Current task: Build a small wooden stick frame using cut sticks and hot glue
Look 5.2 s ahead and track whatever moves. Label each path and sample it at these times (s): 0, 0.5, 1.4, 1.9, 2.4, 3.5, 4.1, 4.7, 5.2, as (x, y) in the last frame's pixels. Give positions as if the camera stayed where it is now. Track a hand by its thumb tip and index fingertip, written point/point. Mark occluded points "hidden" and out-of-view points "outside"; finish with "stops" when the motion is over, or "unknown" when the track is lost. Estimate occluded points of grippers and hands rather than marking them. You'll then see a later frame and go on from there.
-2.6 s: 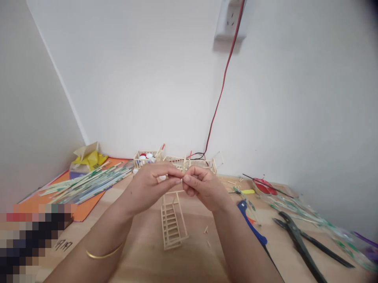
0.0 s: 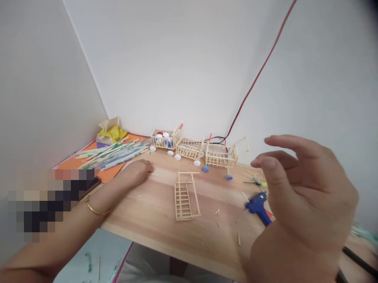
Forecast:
ladder-like wooden stick frame: (186, 196) (186, 196) (186, 196) (186, 196) (185, 196) (181, 190) stops
short wooden stick: hidden (189, 166) (184, 172) (184, 172) (182, 172) (179, 168) stops
left hand: (151, 173)/(150, 177) (185, 165)/(187, 169) (181, 177)/(175, 185) (181, 175)/(175, 184) (182, 175)/(176, 183) (173, 162)/(169, 168) (175, 171)/(170, 179) stops
right hand: (264, 163)/(273, 142) (198, 170)/(191, 169) (192, 176)/(190, 179) (192, 175)/(189, 178) (191, 175)/(188, 178) (194, 173)/(189, 173) (192, 171)/(189, 173) stops

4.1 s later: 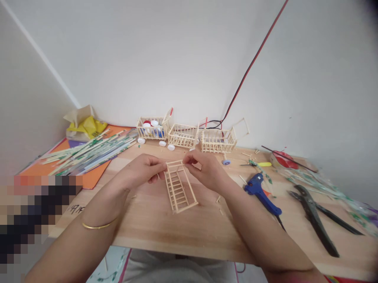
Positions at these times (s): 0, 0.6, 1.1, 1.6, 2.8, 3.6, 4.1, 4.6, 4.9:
black cutting pliers: (309, 205) (309, 205) (309, 205) (309, 205) (309, 205) (309, 205) (309, 195) (236, 210) (235, 210)
ladder-like wooden stick frame: (180, 187) (180, 188) (180, 188) (181, 188) (170, 179) stops
short wooden stick: (174, 162) (174, 163) (174, 162) (175, 163) (192, 174) (228, 205) (228, 201) (239, 212) (240, 211)
left hand: (170, 167)/(166, 177) (172, 168)/(166, 178) (171, 168)/(168, 177) (170, 168)/(168, 177) (190, 180)/(192, 177) (227, 208)/(226, 207) (232, 205)/(225, 202) (249, 220)/(243, 216) (243, 217)/(238, 218)
right hand: (190, 164)/(186, 166) (189, 166)/(185, 167) (189, 167)/(186, 168) (189, 167)/(187, 169) (204, 179)/(200, 180) (295, 209)/(304, 198) (323, 225)/(326, 215) (275, 262)/(264, 222) (271, 258)/(263, 226)

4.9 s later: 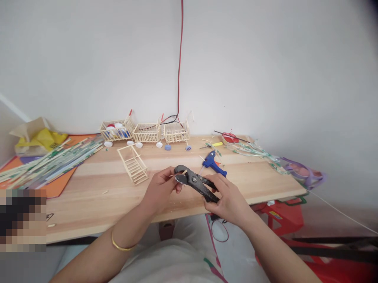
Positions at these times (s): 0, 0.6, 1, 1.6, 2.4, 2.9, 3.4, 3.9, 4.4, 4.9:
black cutting pliers: (196, 182) (194, 180) (193, 180) (192, 178) (192, 178) (191, 168) (180, 178) stops
short wooden stick: (182, 173) (181, 171) (180, 169) (179, 168) (180, 169) (177, 170) (159, 164) (135, 148) (122, 148) (120, 149)
left hand: (183, 175)/(183, 178) (177, 176)/(179, 181) (177, 175)/(177, 181) (180, 171)/(179, 178) (179, 173)/(179, 179) (178, 174)/(180, 175) (156, 168)/(156, 166) (111, 143)/(113, 147) (120, 150)/(116, 155) (120, 150)/(115, 154)
right hand: (209, 199)/(202, 181) (203, 193)/(199, 180) (200, 193)/(198, 185) (195, 189)/(197, 187) (194, 189)/(202, 190) (190, 179)/(201, 176) (175, 166)/(174, 156) (141, 147)/(140, 150) (130, 148)/(131, 151) (129, 149)/(130, 152)

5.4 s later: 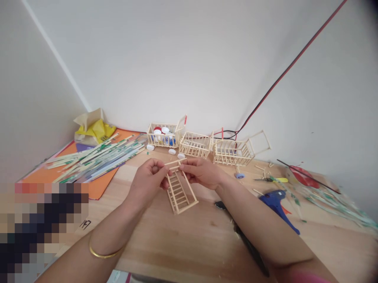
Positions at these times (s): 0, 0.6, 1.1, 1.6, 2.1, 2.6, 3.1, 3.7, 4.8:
black cutting pliers: (238, 228) (238, 228) (238, 228) (238, 228) (238, 228) (240, 218) (263, 215) (269, 265) (267, 266)
short wooden stick: (172, 163) (171, 164) (171, 163) (187, 169) (225, 211) (220, 224) (228, 231) (246, 252) (235, 253)
left hand: (171, 167)/(164, 169) (171, 167)/(163, 169) (172, 167)/(163, 169) (162, 159)/(162, 171) (229, 220)/(228, 221) (223, 231)/(223, 227) (230, 238)/(228, 237) (248, 258)/(246, 274) (237, 257)/(249, 262)
right hand: (178, 168)/(179, 171) (178, 168)/(179, 169) (184, 164)/(183, 164) (194, 170)/(194, 174) (236, 228)/(227, 224) (248, 248)/(253, 201) (270, 249)/(267, 216) outside/(279, 260) outside/(278, 268)

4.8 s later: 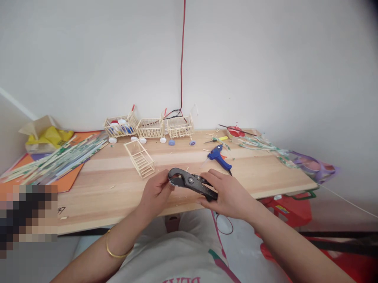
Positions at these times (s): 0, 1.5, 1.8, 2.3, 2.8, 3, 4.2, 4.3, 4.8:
black cutting pliers: (193, 182) (193, 180) (193, 179) (193, 180) (201, 171) (197, 178) (199, 167) (205, 162) (195, 180)
short wooden stick: (171, 181) (174, 177) (174, 177) (176, 177) (179, 173) (179, 175) (180, 172) (179, 172) (176, 177)
left hand: (172, 182)/(179, 182) (178, 177)/(183, 177) stops
right hand: (200, 200)/(200, 181) (198, 194)/(204, 184) (198, 196)/(203, 185) (199, 193)/(204, 187) (204, 185)/(207, 180) (201, 193)/(203, 180) (201, 185)/(207, 185) (203, 183)/(209, 182) (202, 195)/(208, 187)

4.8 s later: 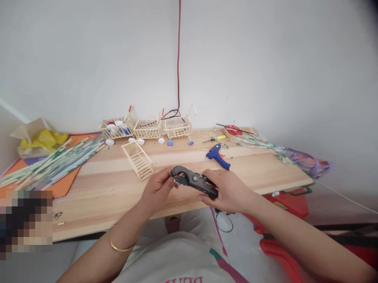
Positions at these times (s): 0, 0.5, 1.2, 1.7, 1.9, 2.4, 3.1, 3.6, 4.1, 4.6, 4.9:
black cutting pliers: (195, 180) (195, 182) (195, 184) (195, 185) (194, 185) (193, 184) (193, 162) (196, 168) (209, 167) (197, 182) (197, 184)
short wooden stick: (175, 178) hidden hidden hidden hidden hidden (184, 172) (181, 179) (178, 175) (177, 180) (176, 183)
left hand: (178, 177)/(183, 179) (178, 178)/(179, 186) (178, 181)/(182, 186) (178, 182)/(181, 187) (179, 182)/(182, 188) (178, 181)/(180, 185) (177, 179)/(183, 175) (183, 184)/(183, 180) (182, 181)/(178, 178) (184, 187)/(184, 184) (184, 188)/(183, 189)
right hand: (201, 195)/(207, 187) (200, 196)/(208, 187) (200, 201)/(204, 185) (197, 202)/(204, 188) (197, 207)/(201, 187) (196, 201)/(205, 191) (189, 172)/(202, 158) (196, 178)/(203, 163) (213, 191)/(205, 171) (203, 197)/(203, 182) (205, 196)/(206, 188)

